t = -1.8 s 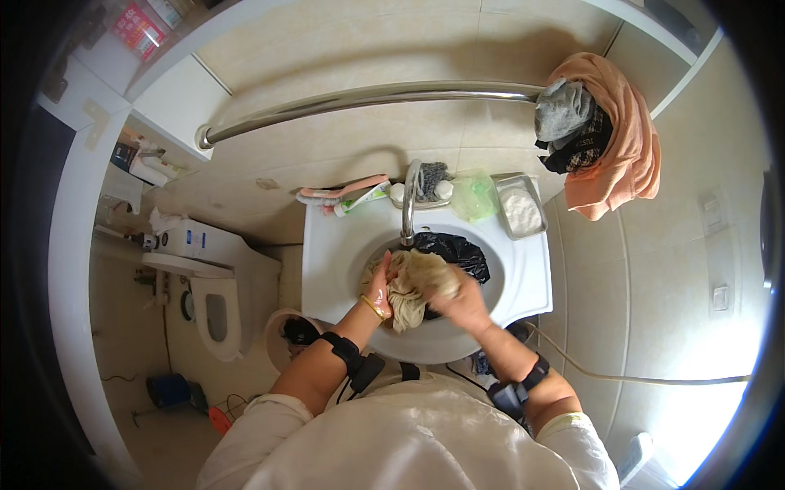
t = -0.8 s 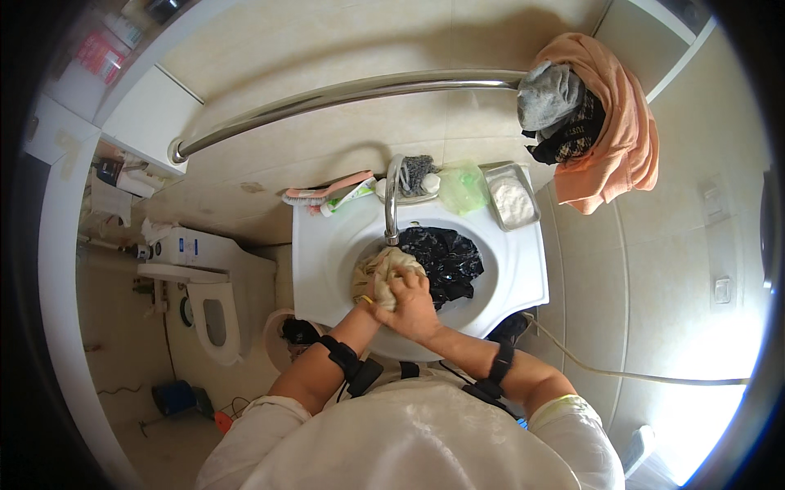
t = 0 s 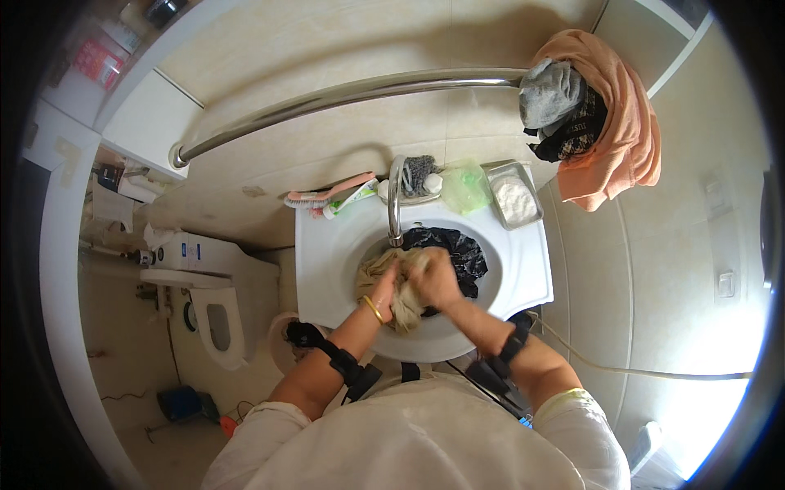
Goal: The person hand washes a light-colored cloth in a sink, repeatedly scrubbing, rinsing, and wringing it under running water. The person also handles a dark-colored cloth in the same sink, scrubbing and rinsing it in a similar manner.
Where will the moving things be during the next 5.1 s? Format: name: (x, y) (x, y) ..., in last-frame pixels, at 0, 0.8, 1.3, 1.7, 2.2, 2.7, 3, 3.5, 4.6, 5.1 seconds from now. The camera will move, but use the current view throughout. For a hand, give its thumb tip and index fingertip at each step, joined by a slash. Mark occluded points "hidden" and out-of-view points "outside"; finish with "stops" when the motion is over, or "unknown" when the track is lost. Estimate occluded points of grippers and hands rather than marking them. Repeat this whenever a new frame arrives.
beige cloth: (404, 282) (395, 290) (392, 279) (386, 272) (398, 286) (397, 280) (388, 269) (399, 287) (401, 283) (391, 276)
left hand: (399, 263)/(417, 267) (411, 282)/(407, 258) (401, 260)/(415, 260) (400, 260)/(416, 259) (396, 263)/(406, 263) (404, 262)/(417, 263) (391, 255)/(408, 253) (396, 266)/(405, 263) (403, 259)/(417, 261) (418, 255)/(440, 266)
right hand: (408, 265)/(415, 255) (421, 265)/(433, 247) (403, 266)/(415, 254) (395, 279)/(405, 267) (419, 269)/(427, 252) (415, 250)/(423, 248) (394, 279)/(402, 264) (424, 272)/(423, 258) (412, 257)/(415, 256) (412, 313)/(411, 280)

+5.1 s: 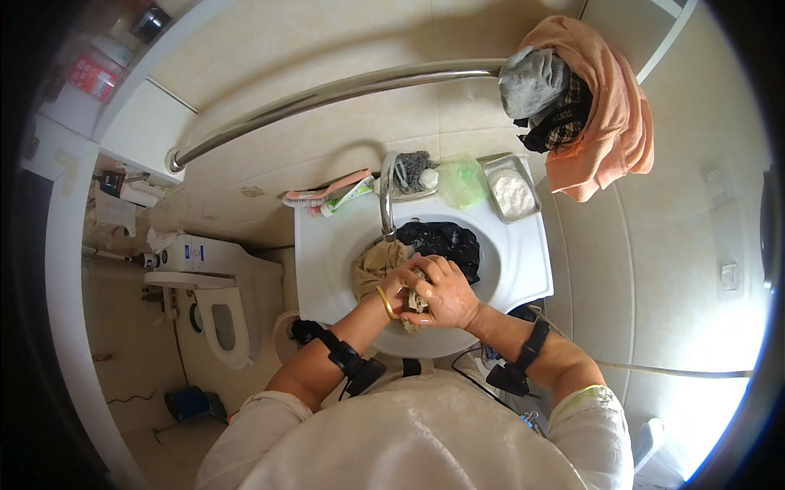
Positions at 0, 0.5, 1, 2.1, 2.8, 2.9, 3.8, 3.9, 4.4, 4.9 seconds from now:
beige cloth: (388, 272) (405, 274) (405, 277) (422, 270) (387, 261) (388, 260) (403, 264) (405, 265) (405, 263) (391, 260)
left hand: (415, 250)/(438, 261) (425, 254)/(426, 261) (392, 276)/(403, 263) (368, 246)/(389, 234) (403, 256)/(420, 254) (395, 257)/(415, 253) (393, 267)/(410, 257) (380, 269)/(399, 256) (377, 263)/(400, 249) (409, 247)/(427, 239)
right hand: (409, 308)/(407, 275) (443, 222)/(430, 231) (438, 291)/(429, 236) (473, 281)/(459, 256) (425, 253)/(434, 247) (417, 246)/(427, 244) (425, 240)/(440, 235) (442, 248)/(450, 235) (522, 198)/(522, 200) (422, 255)/(436, 238)

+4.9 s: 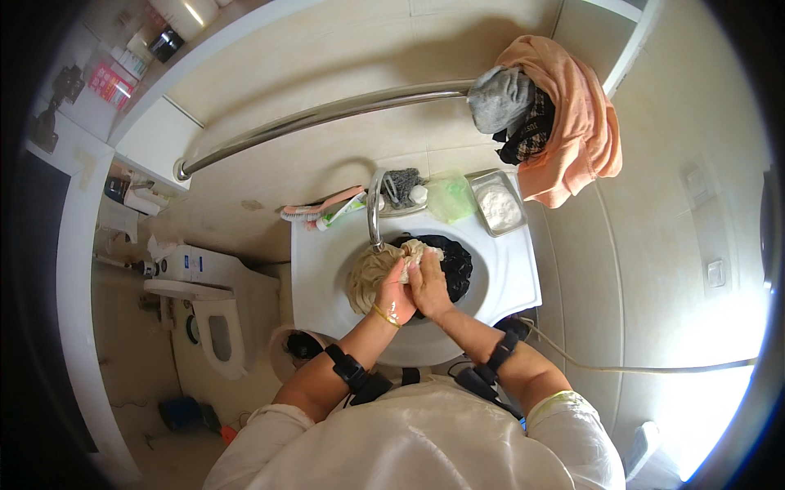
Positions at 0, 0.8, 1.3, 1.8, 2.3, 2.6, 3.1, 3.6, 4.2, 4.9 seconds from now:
left hand: (400, 259)/(417, 252) (408, 266)/(423, 263) (401, 279)/(415, 274) (407, 274)/(418, 270) (395, 269)/(403, 266) (394, 270)/(407, 264) (394, 270)/(407, 261) (395, 270)/(405, 268) stops
right hand: (412, 267)/(426, 252) (419, 259)/(427, 256) (419, 258)/(424, 262) (423, 259)/(432, 256) (412, 273)/(422, 270) (393, 282)/(401, 269) (398, 278)/(406, 265) (413, 278)/(426, 280) (413, 252)/(419, 254) (423, 272)/(434, 265)

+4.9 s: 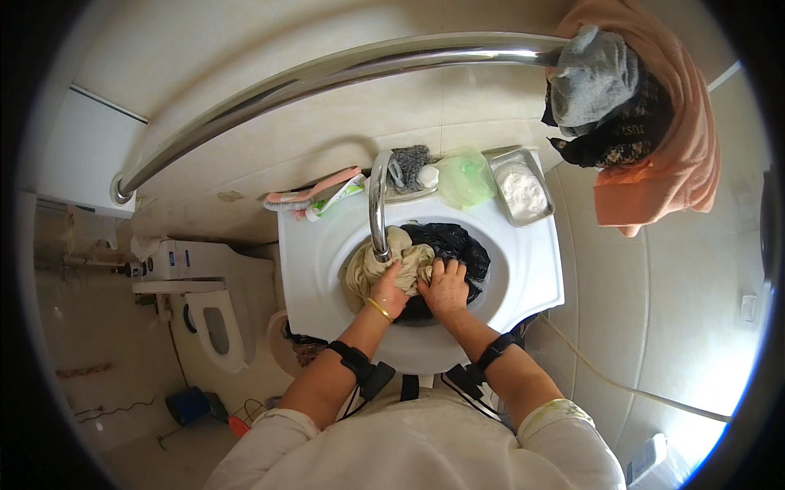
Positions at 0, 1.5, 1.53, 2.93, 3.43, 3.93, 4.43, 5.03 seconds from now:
beige cloth: (388, 265) (381, 264) (381, 264) (396, 273) (416, 272) (404, 269) (400, 272) (391, 274)
left hand: (401, 258)/(415, 255) (396, 258)/(410, 258) (396, 256)/(410, 256) (387, 269)/(419, 263) (348, 260)/(379, 246) (410, 270)/(411, 263) (401, 259)/(411, 261) (403, 262)/(418, 262)
right hand: (430, 261)/(442, 252) (420, 264)/(429, 258) (421, 260)/(429, 257) (429, 300)/(428, 272) (485, 292)/(470, 273) (426, 267)/(441, 259) (403, 289)/(409, 278) (420, 256)/(427, 256)

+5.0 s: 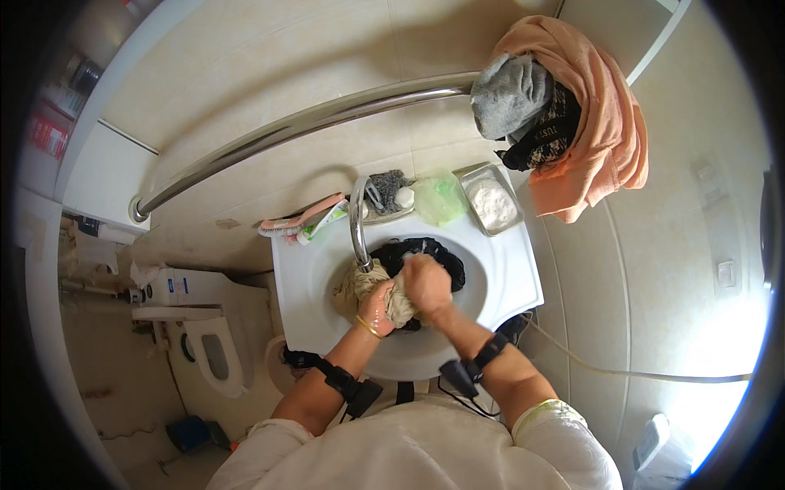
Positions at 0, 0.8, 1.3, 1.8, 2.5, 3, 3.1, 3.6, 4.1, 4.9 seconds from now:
beige cloth: (378, 289) (404, 284) (386, 282) (390, 290) (384, 288) (393, 293) (393, 295) (371, 288) stops
left hand: (389, 278)/(403, 277) (366, 275)/(384, 263) (363, 274)/(378, 267) (336, 273)/(360, 269) (376, 274)/(392, 273) (384, 273)/(398, 272) (379, 274)/(393, 274) (381, 270)/(407, 275) (385, 274)/(393, 279) (375, 271)/(394, 277)
right hand: (403, 270)/(409, 270) (475, 224)/(479, 227) (418, 279)/(418, 273) (440, 294)/(437, 282) (399, 288)/(405, 269) (422, 281)/(436, 273) (421, 289)/(433, 280) (388, 295)/(394, 286) (390, 287)/(397, 284) (386, 290)/(391, 283)

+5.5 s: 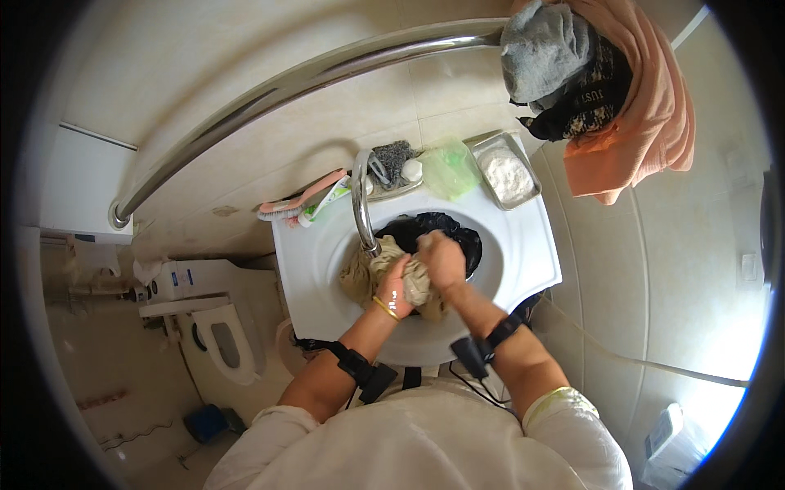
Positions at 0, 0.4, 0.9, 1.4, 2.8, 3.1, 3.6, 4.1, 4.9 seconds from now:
beige cloth: (392, 271) (395, 272) (394, 270) (396, 269) (410, 273) (401, 273) (420, 307) (405, 277) (394, 275)
left hand: (403, 255)/(416, 257) (387, 252)/(407, 250) (400, 259)/(413, 256) (415, 262)/(429, 262) (405, 252)/(421, 252) (383, 258)/(413, 247) (349, 263)/(383, 249) (379, 262)/(400, 258) (379, 254)/(394, 258)
right hand: (417, 250)/(427, 253) (437, 255)/(441, 250) (416, 243)/(426, 245) (432, 247)/(441, 250) (442, 248)/(446, 238) (421, 302)/(425, 277) (470, 337)/(445, 316) (426, 261)/(436, 253) (403, 277)/(405, 265)

